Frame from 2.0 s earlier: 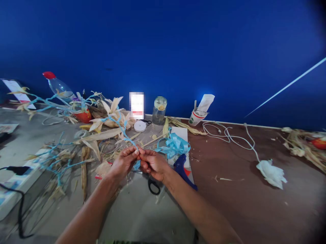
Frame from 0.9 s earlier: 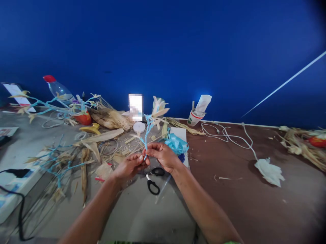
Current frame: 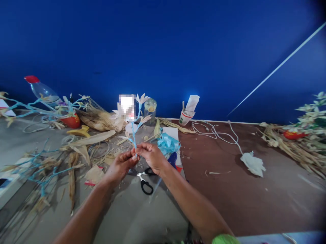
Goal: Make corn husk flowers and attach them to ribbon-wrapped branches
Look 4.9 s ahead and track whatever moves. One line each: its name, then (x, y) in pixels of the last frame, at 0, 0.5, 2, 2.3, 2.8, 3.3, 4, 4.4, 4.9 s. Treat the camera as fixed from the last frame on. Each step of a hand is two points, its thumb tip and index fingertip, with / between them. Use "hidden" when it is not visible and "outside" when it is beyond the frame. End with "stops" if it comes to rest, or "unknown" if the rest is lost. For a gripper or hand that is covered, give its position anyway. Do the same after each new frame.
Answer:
blue ribbon-wrapped branch with husk flowers: (135, 126) (133, 128) (124, 121) (129, 119) (127, 120) (125, 122) (112, 118) (121, 121) (114, 119)
blue hot glue gun: (173, 160) (173, 160) (173, 160) (173, 160) (173, 160) (173, 160) (173, 160) (170, 168) (188, 173)
left hand: (137, 158)/(138, 157) (135, 159)/(136, 162) (126, 148)/(127, 152) (130, 150)/(125, 145) (126, 148)/(126, 149) (127, 150)/(127, 154) (121, 145)/(119, 145) (120, 145)/(119, 147) (118, 144)/(117, 147)
right hand: (134, 148)/(134, 153) (132, 151)/(131, 154) (124, 141)/(125, 146) (126, 138)/(128, 141) (124, 139)/(125, 142) (123, 141)/(125, 146) (175, 173)/(175, 163) (177, 176)/(175, 169) (195, 177)/(179, 173)

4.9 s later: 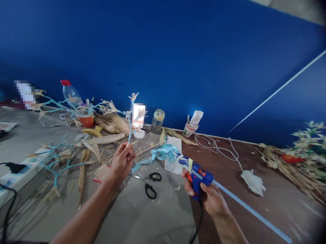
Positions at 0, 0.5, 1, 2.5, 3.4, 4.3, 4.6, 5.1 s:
blue ribbon-wrapped branch with husk flowers: (131, 122) (129, 121) (130, 121) (131, 121) (133, 122) (132, 120) (134, 121) (148, 127)
blue hot glue gun: (196, 174) (167, 157) (153, 157) (150, 158) (151, 156) (174, 159) (178, 167) (180, 168)
left hand: (132, 145)/(130, 147) (132, 146)/(131, 146) (133, 147)/(132, 145) (134, 147)/(132, 145) (134, 147)/(132, 145) (134, 146)/(132, 145) (135, 147)/(133, 147) (143, 153)/(142, 154)
right hand: (200, 181)/(184, 178) (167, 164)/(156, 161) (149, 166)/(148, 164) (145, 166)/(147, 165) (146, 165)/(148, 165) (174, 166)/(174, 162) (182, 175)/(182, 166) (149, 145)/(145, 143)

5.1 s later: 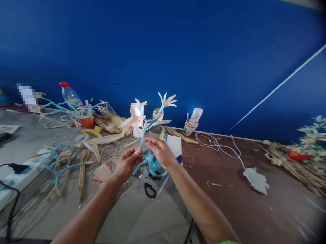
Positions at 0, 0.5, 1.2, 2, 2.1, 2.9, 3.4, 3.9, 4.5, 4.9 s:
blue ribbon-wrapped branch with husk flowers: (145, 126) (144, 126) (144, 123) (145, 125) (143, 125) (141, 127) (144, 125) (136, 127) (141, 128) (144, 124)
left hand: (140, 152)/(140, 153) (140, 154)/(142, 155) (139, 151)/(138, 147) (142, 151)/(139, 147) (142, 151)/(138, 148) (138, 164)/(136, 172) (139, 151)/(140, 147) (142, 151)/(142, 154) (132, 145)/(141, 148) (137, 148)/(134, 143)
right hand: (146, 144)/(142, 142) (141, 142)/(142, 144) (143, 140)/(142, 142) (142, 141)/(142, 142) (141, 142)/(140, 144) (139, 144)/(139, 147) (142, 141)/(140, 144) (139, 144)/(138, 147) (142, 142)/(141, 144) (143, 140)/(142, 142)

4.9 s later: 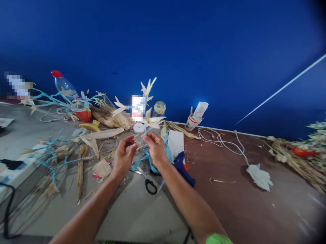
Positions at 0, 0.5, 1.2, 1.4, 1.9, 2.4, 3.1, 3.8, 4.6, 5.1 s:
blue ribbon-wrapped branch with husk flowers: (145, 118) (140, 121) (138, 121) (146, 120) (147, 118) (148, 119) (134, 120) (142, 118) (137, 121) (137, 122)
left hand: (138, 144)/(134, 138) (139, 147)/(139, 147) (137, 150)/(142, 169) (134, 145)/(147, 157) (142, 148)/(138, 144) (141, 147)/(140, 147) (138, 143)/(142, 150) (138, 146)/(140, 148) (144, 147)/(143, 152) (137, 149)/(135, 164)
right hand: (145, 136)/(144, 138) (141, 139)/(141, 142) (140, 139)/(139, 142) unknown

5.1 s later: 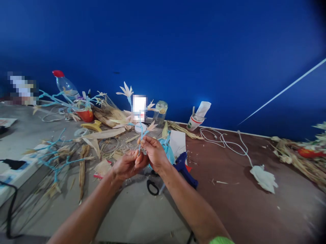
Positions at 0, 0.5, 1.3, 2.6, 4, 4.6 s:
blue ribbon-wrapped branch with husk flowers: (139, 122) (151, 116) (125, 95) (50, 95) (44, 99) (45, 101)
left hand: (139, 149)/(137, 165) (144, 149)/(142, 147) (135, 145)/(136, 147) unknown
right hand: (141, 140)/(139, 144) (150, 134)/(148, 136) (137, 121)/(136, 123) (74, 102)/(74, 105) (79, 104)/(75, 103) (131, 131)/(130, 129)

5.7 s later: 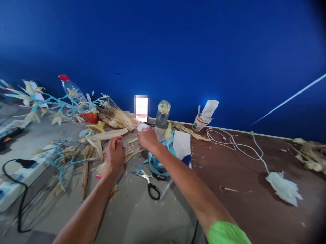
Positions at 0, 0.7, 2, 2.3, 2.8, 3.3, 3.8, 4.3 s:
pale corn husk piece: (96, 145) (96, 145) hidden (96, 146) (118, 126) (147, 144) (144, 140) (146, 144)
left hand: (119, 141)/(122, 139) (130, 147)/(134, 147) (129, 154)/(134, 148) (129, 155)/(134, 153) (112, 144)/(115, 140) (136, 146)/(133, 140) (138, 148)/(135, 142) (140, 149)/(141, 144)
right hand: (139, 138)/(138, 139) (121, 135)/(120, 132) unknown

